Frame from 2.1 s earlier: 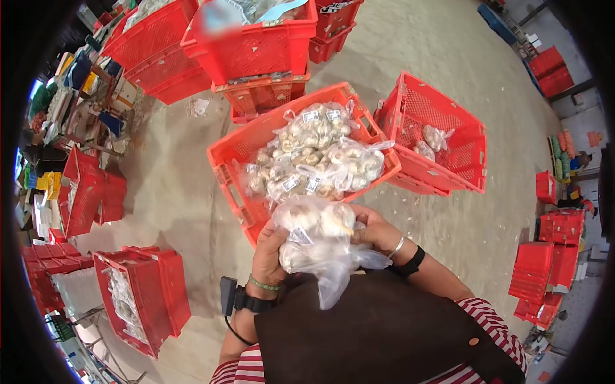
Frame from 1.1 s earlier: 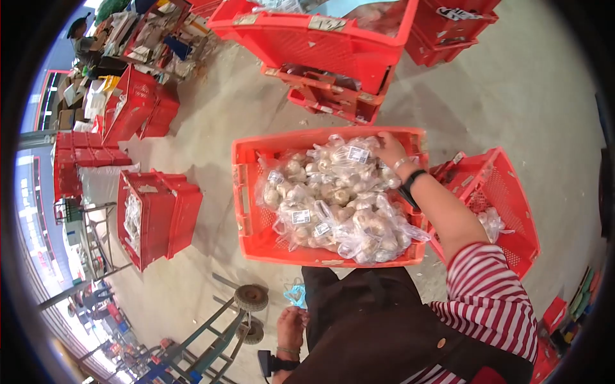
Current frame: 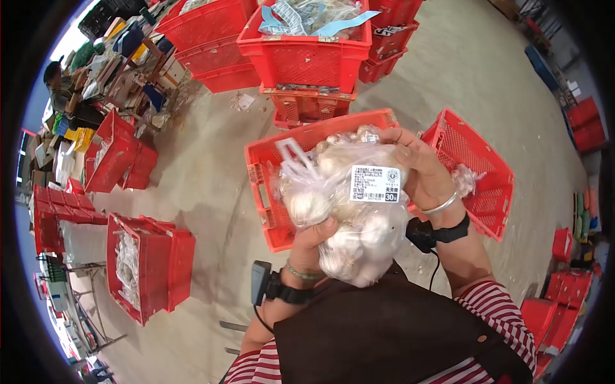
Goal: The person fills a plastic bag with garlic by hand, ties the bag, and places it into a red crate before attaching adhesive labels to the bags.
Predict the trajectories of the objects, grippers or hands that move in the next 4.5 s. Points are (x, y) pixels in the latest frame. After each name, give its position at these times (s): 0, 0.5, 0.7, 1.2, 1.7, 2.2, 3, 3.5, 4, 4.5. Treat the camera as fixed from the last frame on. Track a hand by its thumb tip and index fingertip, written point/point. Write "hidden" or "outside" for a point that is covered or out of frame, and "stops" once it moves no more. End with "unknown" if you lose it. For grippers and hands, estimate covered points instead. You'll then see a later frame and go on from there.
clear plastic bag of garlic: (351, 206) (331, 208) (337, 198) (328, 196) (345, 202) (396, 188) (444, 173) stops
clear plastic bag of garlic: (368, 136) (368, 136) (368, 136) (368, 136) (368, 136) (368, 136) (366, 146) (386, 148) (376, 212) (373, 214)
left hand: (335, 223)/(347, 193) (319, 227)/(328, 191) (345, 234)/(339, 184) (347, 204)/(341, 183) (384, 211)/(377, 189) (357, 202)/(358, 203) (353, 232)/(354, 232) (345, 202)/(344, 199) (372, 213)/(369, 184) (388, 250)/(374, 188)
right hand: (399, 149)/(382, 138) (392, 199)/(362, 156) (415, 198)/(379, 145) (392, 161)/(365, 144) (407, 180)/(399, 162) (451, 163)/(457, 149) (376, 138)/(372, 132) (404, 130)/(393, 117) (422, 179)/(401, 169) (451, 223)/(414, 174)

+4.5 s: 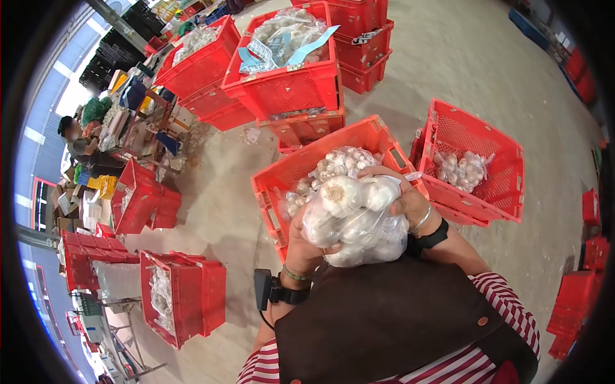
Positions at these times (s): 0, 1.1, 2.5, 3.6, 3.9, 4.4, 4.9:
clear plastic bag of garlic: (354, 219) (355, 227) (468, 171) stops
clear plastic bag of garlic: (379, 187) (379, 187) (378, 200) (363, 222) (352, 225) (342, 221) (349, 225)
left hand: (343, 247)/(327, 195) (327, 209)/(340, 205) (325, 249)/(330, 249) (360, 224)/(344, 197) (332, 230)/(323, 200) (307, 237)/(319, 216) (321, 235)/(327, 216)
right hand: (396, 213)/(359, 174) (373, 200)/(363, 193) (381, 204)/(378, 197) (393, 183)/(365, 186) (366, 203)/(351, 185) (353, 189)/(331, 186) (367, 190)/(348, 190)

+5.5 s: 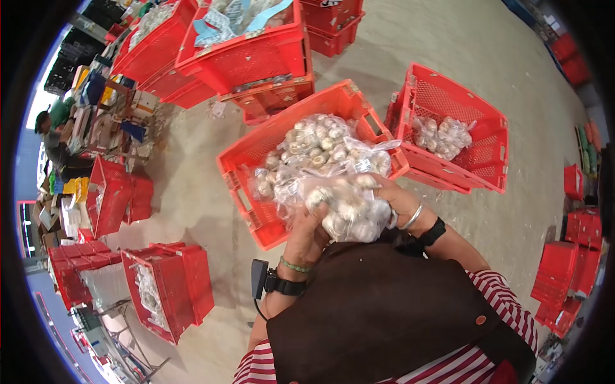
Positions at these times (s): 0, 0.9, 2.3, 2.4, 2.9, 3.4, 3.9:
clear plastic bag of garlic: (348, 205) (445, 137) (445, 137) (445, 137) (445, 137) (445, 137) hidden
clear plastic bag of garlic: (370, 159) (364, 165) (325, 219) (326, 216) (338, 199) (470, 145) (447, 138)
left hand: (327, 205)/(333, 189) (323, 215)/(329, 216) (276, 240)/(298, 208) (296, 246)/(304, 209) (325, 207)/(337, 186) (363, 240)/(368, 237) (342, 256)/(343, 252)
right hand: (366, 187)/(355, 176) (373, 155)/(369, 152) (335, 192)/(317, 174) (335, 176)/(317, 170) (364, 175)/(353, 159) (476, 132)/(480, 126) (360, 172)/(355, 166)

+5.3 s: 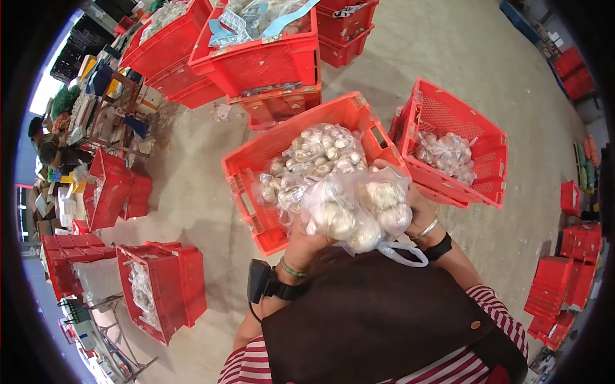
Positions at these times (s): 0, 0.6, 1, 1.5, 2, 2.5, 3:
clear plastic bag of garlic: (357, 208) (322, 216) (316, 204) (437, 151) (432, 157) stops
left hand: (338, 234)/(331, 193) (290, 223)/(301, 195) (300, 217)/(301, 200) (329, 259)/(331, 256) (340, 268)/(341, 262) (346, 266)/(349, 261) (360, 256)/(360, 250)
right hand: (410, 185)/(380, 166) (360, 168)/(324, 177) (337, 170)/(319, 177) (463, 140)/(453, 135) (374, 250)/(372, 248) (389, 255)/(398, 259) (369, 250)/(369, 246)

